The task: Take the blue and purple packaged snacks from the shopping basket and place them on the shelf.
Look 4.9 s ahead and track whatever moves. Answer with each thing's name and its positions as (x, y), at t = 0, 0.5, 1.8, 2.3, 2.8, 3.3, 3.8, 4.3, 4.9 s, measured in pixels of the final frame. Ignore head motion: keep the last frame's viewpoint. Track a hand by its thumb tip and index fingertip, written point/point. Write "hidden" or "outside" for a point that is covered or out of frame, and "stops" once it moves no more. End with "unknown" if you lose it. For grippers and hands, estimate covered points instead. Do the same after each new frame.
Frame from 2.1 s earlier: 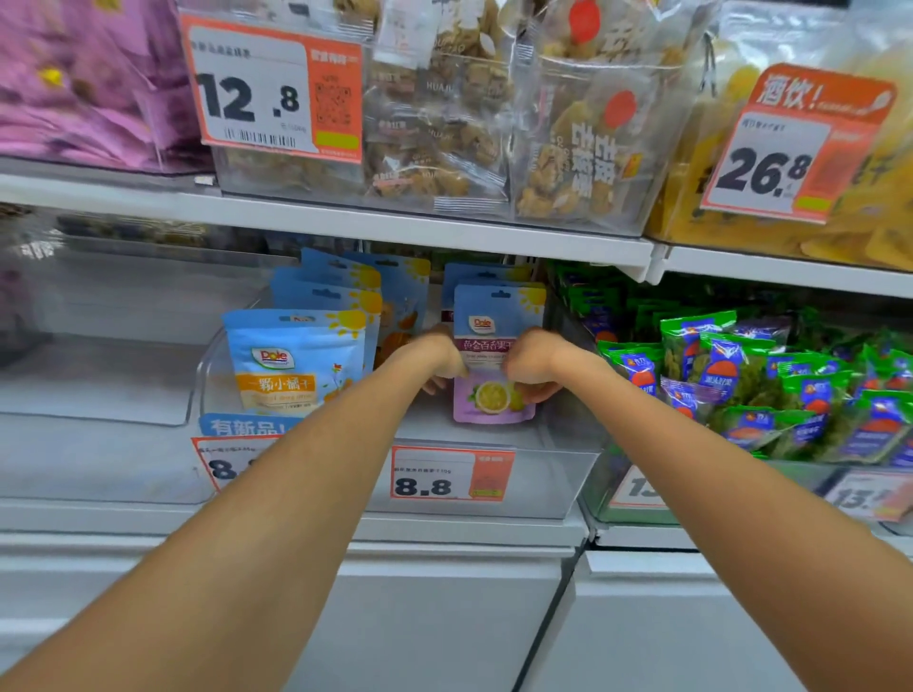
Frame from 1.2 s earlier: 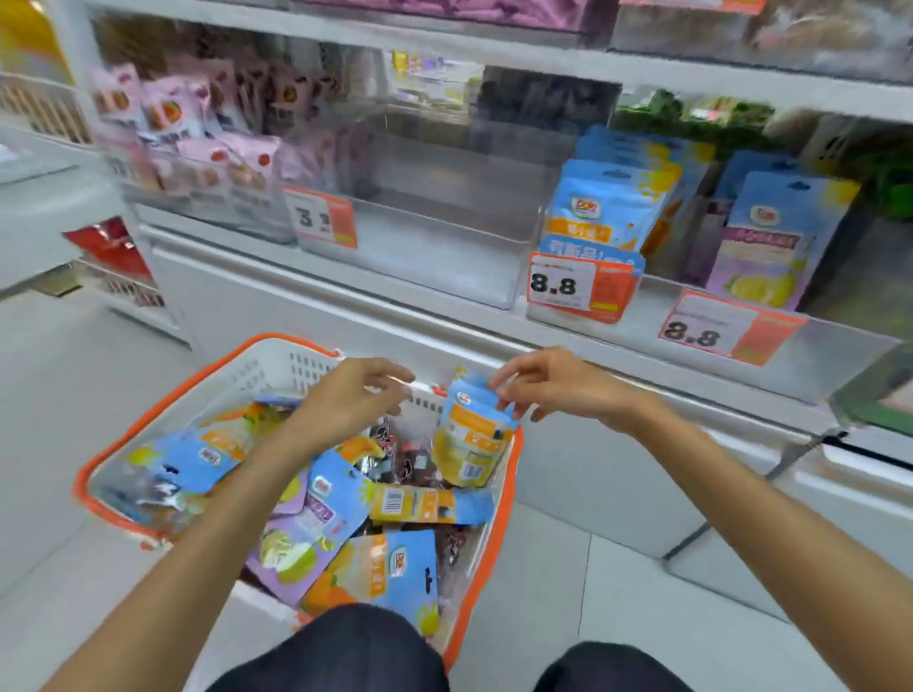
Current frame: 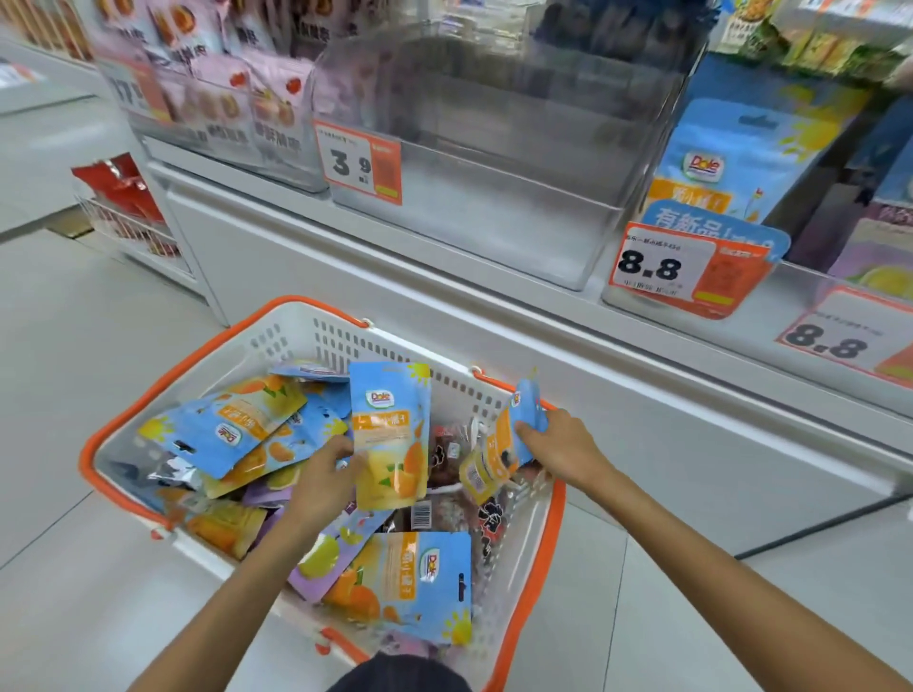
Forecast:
blue and orange Dole mandarin pouch: (389, 434) (379, 469) (891, 14) (803, 148) (785, 250) (758, 174) (725, 207) (733, 192) (715, 197)
blue and orange Dole mandarin pouch: (502, 445) (444, 478) outside (820, 234) outside (910, 213) (895, 237) (870, 163) (809, 166)
left hand: (364, 449)/(362, 463) (365, 484)/(369, 471) (802, 68)/(809, 14) (752, 156)/(775, 132) (815, 260)/(804, 233) (727, 175)/(710, 137) (711, 183)/(735, 135) (762, 222)/(780, 93) (716, 196)/(756, 94)
right hand: (519, 419)/(522, 442) (442, 479)/(461, 454) outside (819, 262)/(814, 260) outside (903, 246)/(873, 214) (878, 268)/(877, 256) (849, 188)/(845, 180) (783, 183)/(779, 183)

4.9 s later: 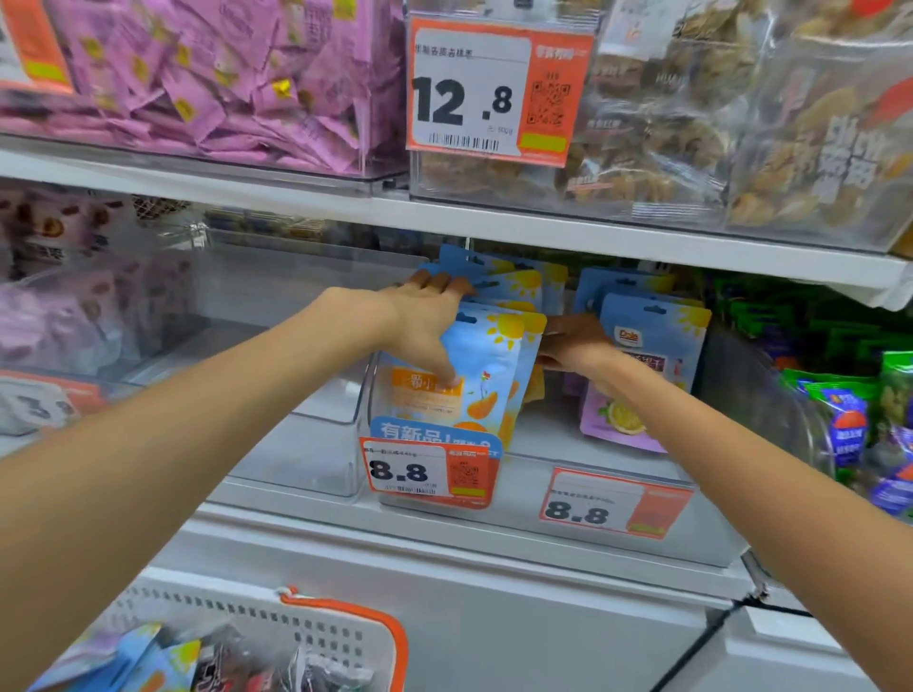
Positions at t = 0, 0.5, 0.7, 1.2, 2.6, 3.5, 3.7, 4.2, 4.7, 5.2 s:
blue and orange Dole mandarin pouch: hidden hidden hidden outside outside outside outside outside (394, 674) (625, 438)
left hand: (458, 377)/(471, 284) (454, 385)/(461, 279) (445, 348)/(447, 264) (214, 610)/(222, 590) outside/(226, 669) outside outside outside (198, 634)/(200, 612) (520, 545)/(528, 510)
right hand: (525, 343)/(526, 341) (538, 382)/(545, 376) (579, 365)/(579, 361) (382, 600)/(372, 604) outside/(188, 672) outside outside outside (426, 604)/(405, 600) (626, 470)/(541, 472)

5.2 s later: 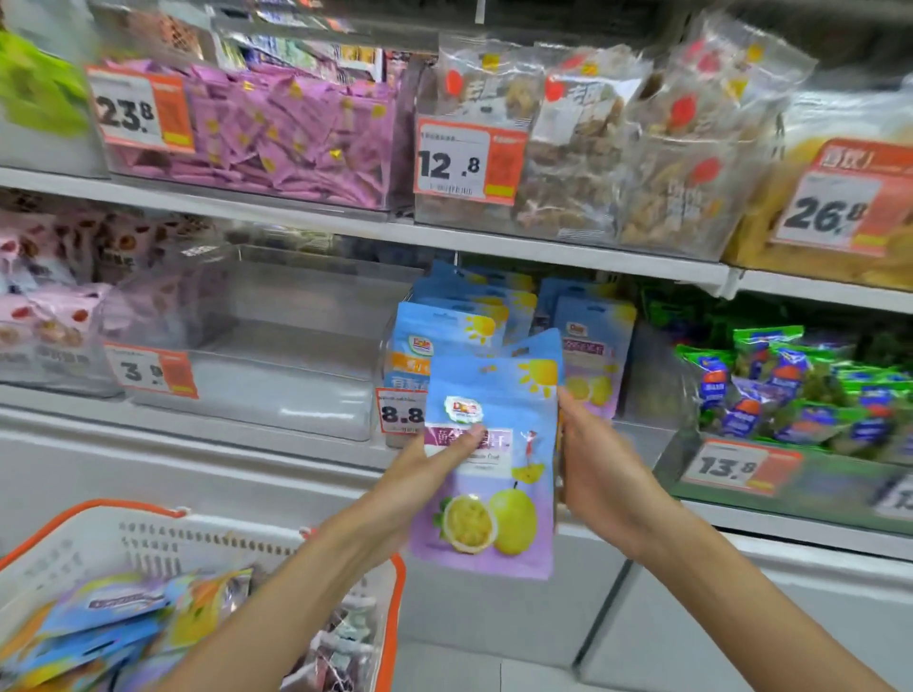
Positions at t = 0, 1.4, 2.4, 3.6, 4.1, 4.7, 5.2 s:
blue and orange Dole mandarin pouch: (539, 357) (541, 337) hidden (521, 338) stops
blue and purple Dole passion fruit pouch: (488, 464) (389, 391) (583, 332) (591, 372) stops
left hand: (483, 431)/(491, 421) (387, 370)/(400, 366) (577, 320)/(585, 319) (558, 369)/(550, 365) (552, 353)/(554, 353) (215, 562)/(229, 556) outside/(41, 684)
right hand: (548, 387)/(499, 396) (539, 352)/(547, 348) (598, 361)/(582, 349) (624, 333)/(631, 314) (607, 357)/(599, 349) (331, 580)/(320, 580) (197, 649)/(186, 578)

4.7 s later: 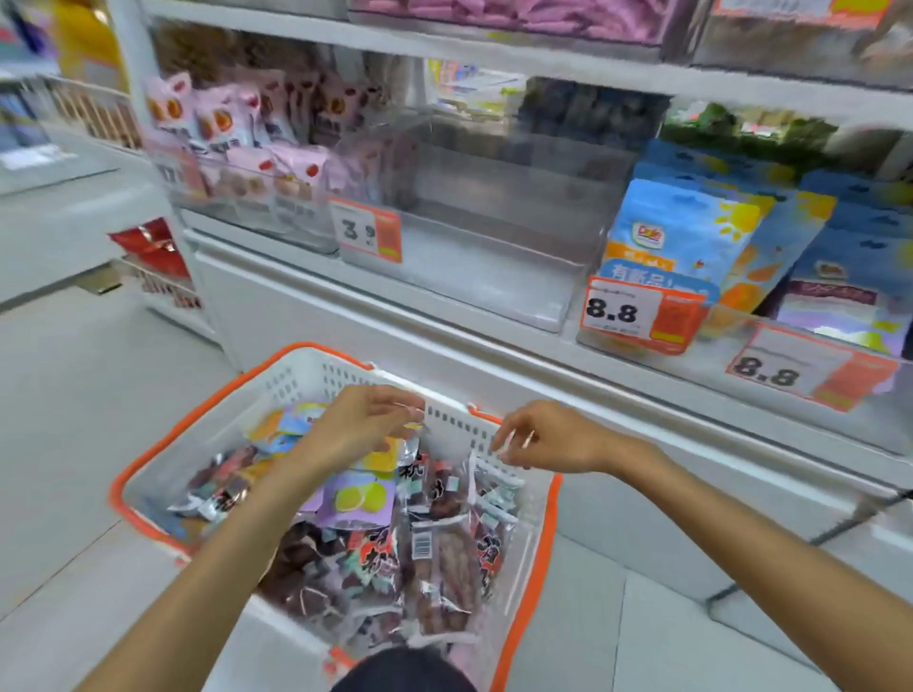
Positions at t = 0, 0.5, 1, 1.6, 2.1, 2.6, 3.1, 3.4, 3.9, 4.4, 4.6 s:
blue and orange Dole mandarin pouch: (382, 454) (382, 454) (381, 473) (427, 504) (478, 474) (453, 397) (642, 271) (903, 208) (808, 310) (782, 312) (774, 311)
blue and orange Dole mandarin pouch: hidden (290, 449) (298, 460) (317, 471) (362, 498) (396, 438) (643, 386) outside (855, 224) (833, 218) (849, 218)
blue and orange Dole mandarin pouch: hidden (293, 490) (311, 504) (337, 525) (379, 538) stops
left hand: (412, 415)/(426, 413) (292, 527)/(274, 471) (324, 485)/(296, 445) (349, 489)/(332, 507) (357, 507)/(353, 445) (396, 396)/(403, 395) (674, 277)/(676, 253) outside/(907, 176) (837, 327)/(798, 307) (808, 324)/(761, 297) (800, 286)/(754, 206)
right hand: (504, 457)/(492, 455) (374, 481)/(366, 425) (427, 512)/(413, 484) (417, 530)/(444, 483) (478, 493)/(497, 447) (465, 418)/(471, 400) (703, 306)/(762, 226) outside (828, 332)/(905, 293) (798, 328)/(824, 294) (808, 334)/(833, 297)

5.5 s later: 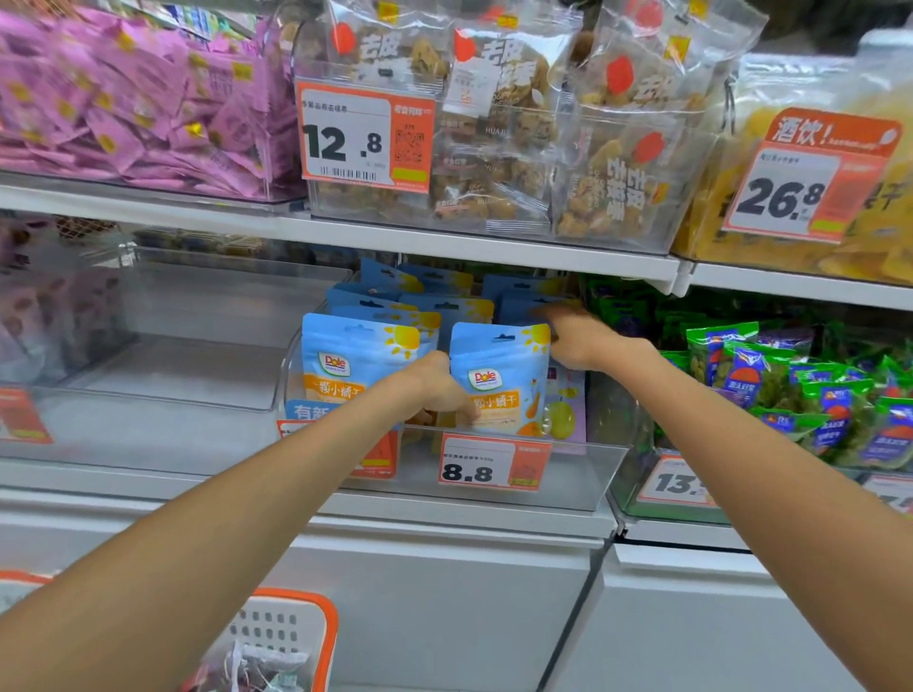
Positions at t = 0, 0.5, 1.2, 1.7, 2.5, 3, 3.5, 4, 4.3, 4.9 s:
blue and orange Dole mandarin pouch: (499, 385) (515, 387) (541, 401) (553, 402) stops
blue and orange Dole mandarin pouch: hidden hidden (506, 329) (501, 372) stops
blue and orange Dole mandarin pouch: outside outside outside outside outside outside outside (179, 653) (278, 443) (411, 392)
left hand: (482, 408)/(464, 380) (503, 398)/(479, 367) (528, 392)/(506, 369) (457, 369)/(447, 331) outside outside outside (129, 684)/(166, 627) (240, 491)/(244, 444) (369, 356)/(364, 339)
right hand: (529, 339)/(528, 309) (547, 317)/(549, 305) (542, 314)/(551, 291) (498, 356)/(495, 349) outside outside (241, 627)/(254, 655) (222, 537)/(215, 543) (254, 483)/(274, 426) (425, 400)/(432, 384)

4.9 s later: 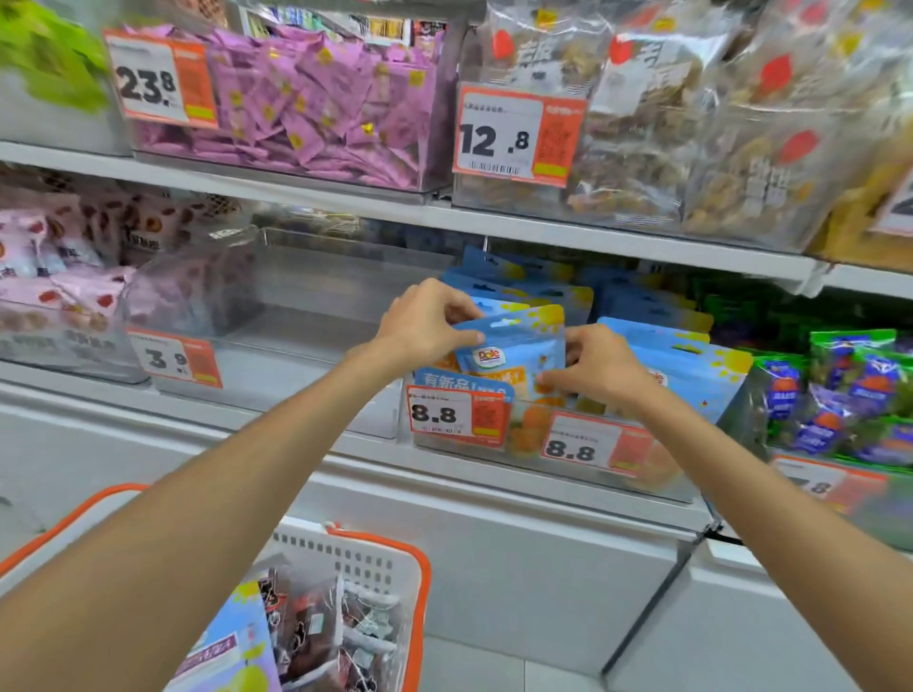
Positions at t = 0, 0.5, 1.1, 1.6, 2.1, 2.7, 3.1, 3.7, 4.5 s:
blue and orange Dole mandarin pouch: (514, 374) (521, 383) (541, 350) stops
blue and purple Dole passion fruit pouch: (228, 649) (228, 649) (228, 649) (200, 672) (262, 659) (319, 602) (447, 443) (672, 370) (643, 396)
blue and purple Dole passion fruit pouch: outside outside outside outside (128, 689) (218, 679) (323, 482) (564, 308) (537, 389)
left hand: (488, 336)/(483, 321) (499, 352)/(481, 341) (328, 423)/(335, 414) (158, 677)/outside (141, 679)/(97, 690) (223, 668)/(209, 670) (297, 472)/(310, 467) (537, 295)/(542, 281) (506, 336)/(516, 315)
right hand: (532, 380)/(540, 366) (533, 387)/(549, 362) (402, 472)/(398, 466) (232, 653)/(240, 659) (263, 671)/(269, 647) (330, 600)/(327, 596) (473, 459)/(468, 451) (670, 383)/(680, 358) (641, 346)/(655, 319)

